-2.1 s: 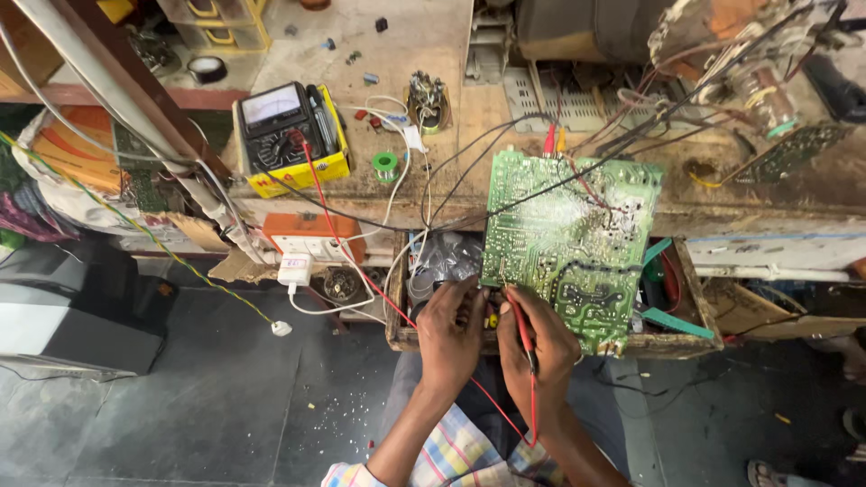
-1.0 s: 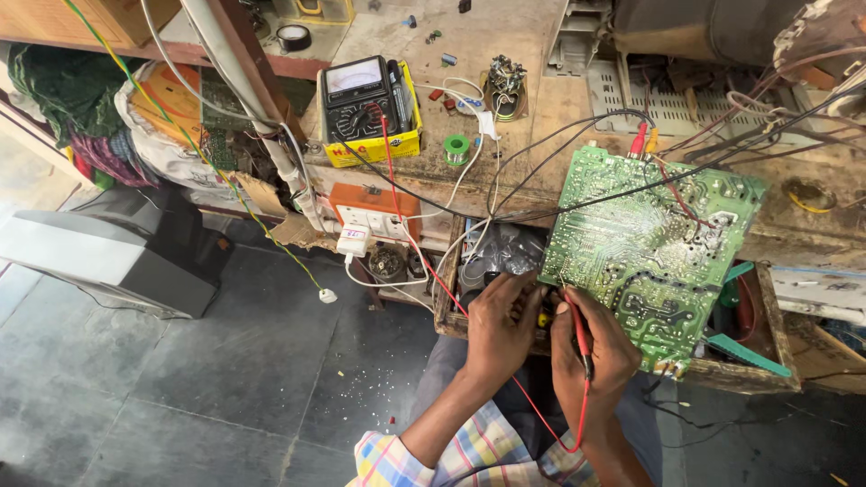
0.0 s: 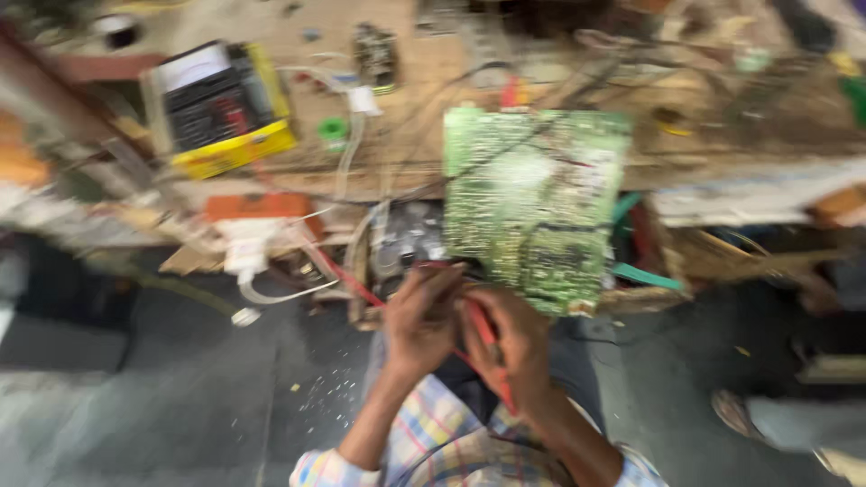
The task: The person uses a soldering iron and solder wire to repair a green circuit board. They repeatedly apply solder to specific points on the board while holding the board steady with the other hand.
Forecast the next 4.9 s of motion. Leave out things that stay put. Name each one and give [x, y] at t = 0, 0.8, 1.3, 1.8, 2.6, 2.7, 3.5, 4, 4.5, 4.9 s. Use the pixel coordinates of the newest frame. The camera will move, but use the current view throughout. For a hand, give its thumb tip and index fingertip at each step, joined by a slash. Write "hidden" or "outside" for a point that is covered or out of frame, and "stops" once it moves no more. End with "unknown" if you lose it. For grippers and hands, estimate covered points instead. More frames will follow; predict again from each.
red multimeter probe: [484, 331] [407, 303] [412, 304] [410, 305] [400, 315] [399, 314] [384, 328] [380, 332] [386, 330] [389, 325]
grey-black multimeter probe: hidden hidden hidden hidden outside outside [415, 12] [145, 105] [185, 115] [184, 111]
left hand: [454, 296]/[455, 267] [439, 277]/[434, 258] [443, 277]/[441, 259] [445, 275]/[442, 257] [436, 283]/[439, 265] [435, 283]/[437, 266] [403, 291]/[416, 272] [380, 290]/[391, 270] [394, 290]/[396, 273] [398, 287]/[400, 271]
right hand: [459, 305]/[465, 288] outside [853, 213]/outside outside outside outside [371, 150]/[350, 47] [202, 146]/[140, 118] [209, 138]/[200, 129] [177, 133]/[160, 109]

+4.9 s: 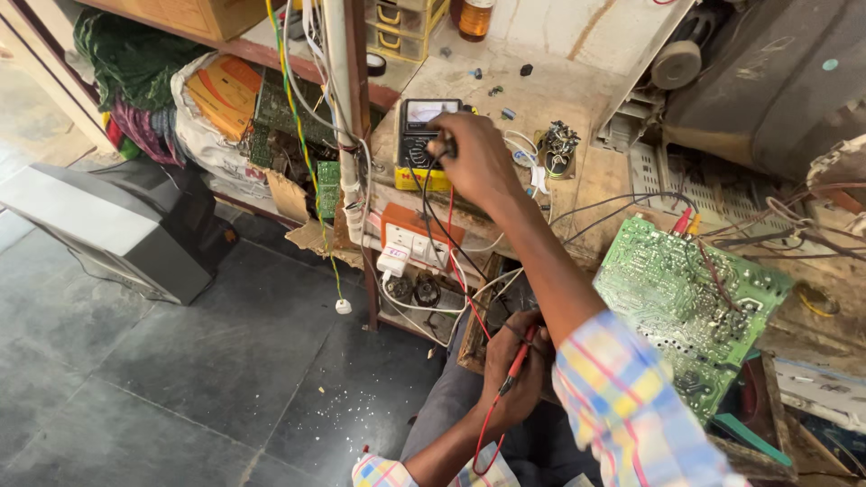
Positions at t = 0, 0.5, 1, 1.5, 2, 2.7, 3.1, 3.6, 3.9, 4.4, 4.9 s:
red multimeter probe: [518, 360] [514, 350] [523, 349] [544, 340] [557, 347] [554, 342] [557, 343] [555, 342] stops
grey-black multimeter probe: [445, 135] [668, 352] [643, 387] [643, 389] [639, 391] [631, 388] stops
left hand: [542, 331]/[546, 319] [550, 325]/[552, 315] [571, 321]/[570, 313] [570, 327]/[577, 302] [587, 336]/[587, 326] stops
right hand: [432, 147]/[430, 128] [642, 338]/[650, 308] [622, 348]/[632, 336] [623, 352]/[636, 338] [619, 352]/[629, 340] [611, 352]/[620, 338] stops

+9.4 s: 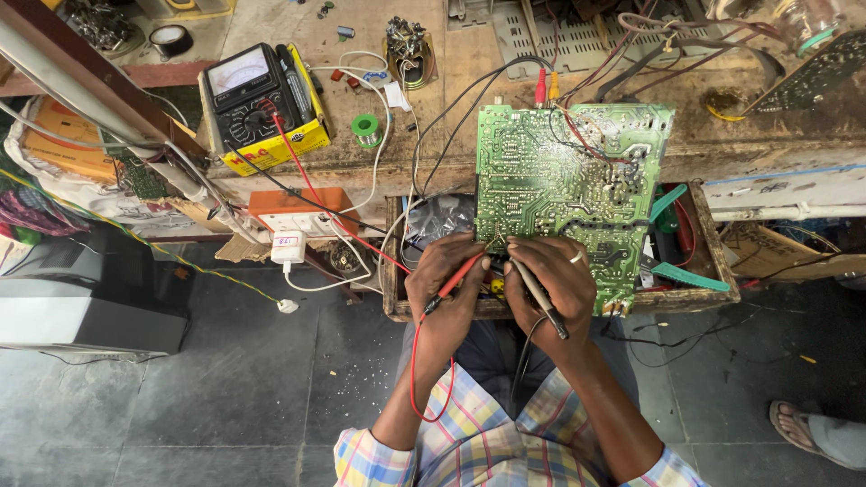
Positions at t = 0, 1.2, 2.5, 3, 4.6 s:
red multimeter probe: [455, 279] [455, 280] [454, 279] [453, 282] [496, 246]

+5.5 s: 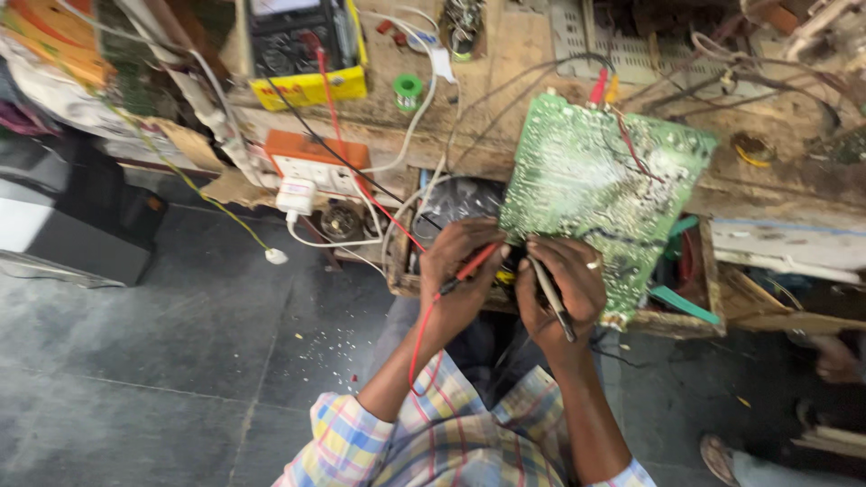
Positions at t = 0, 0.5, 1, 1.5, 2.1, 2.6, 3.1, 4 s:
red multimeter probe: [471, 266] [478, 265] [482, 291] hidden hidden hidden hidden hidden
grey-black multimeter probe: [551, 295] [557, 295] [548, 321] hidden hidden hidden hidden [474, 408]
soldering iron: hidden hidden hidden hidden outside outside outside [803, 326]
white solder wire spool with blue label: [421, 43] [421, 43] [421, 43] hidden hidden hidden hidden [681, 310]
left hand: [506, 250]/[502, 235] [509, 251]/[504, 234] [509, 265]/[511, 244] [413, 82]/[420, 62] [418, 55]/[411, 44] unknown
right hand: [532, 259]/[536, 246] [532, 261]/[536, 246] [526, 283]/[532, 268] [525, 387]/[510, 361] outside outside outside [718, 350]/[787, 340]

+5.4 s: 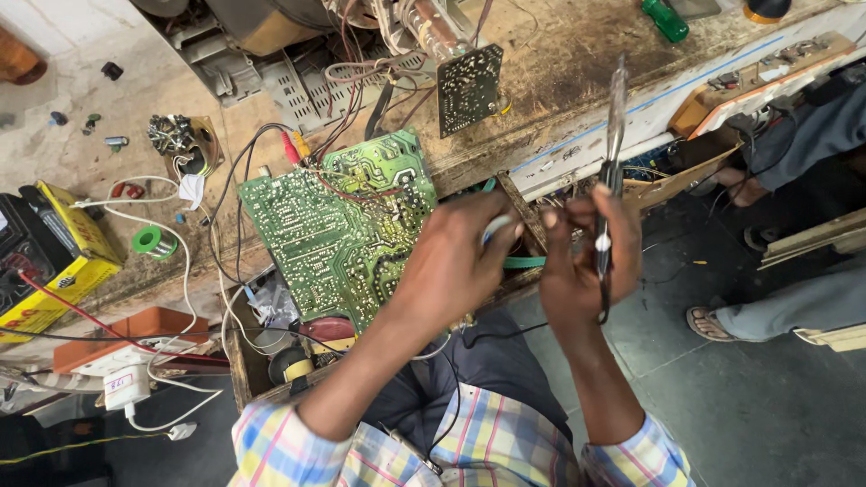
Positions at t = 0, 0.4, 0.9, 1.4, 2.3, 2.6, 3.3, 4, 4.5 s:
soldering iron: [610, 183] [618, 157] [577, 149] [560, 125] [609, 153] [620, 201] [470, 317] [372, 368] [367, 367]
white solder wire spool with blue label: [498, 230] hidden hidden hidden hidden [376, 308] [296, 343] stops
left hand: [513, 227]/[507, 219] [500, 147]/[492, 100] [452, 88]/[462, 65] [448, 84]/[452, 63] [495, 137]/[497, 116] [396, 293]/[390, 287] [302, 324]/[294, 325] [295, 323]/[293, 324] [294, 323]/[291, 321]
right hand: [553, 213]/[602, 188] [601, 188]/[623, 154] [573, 170]/[585, 140] [561, 128]/[559, 115] [637, 167]/[620, 160] [669, 222]/[647, 217] [505, 331]/[503, 302] [395, 381]/[402, 344] [385, 375]/[395, 344]

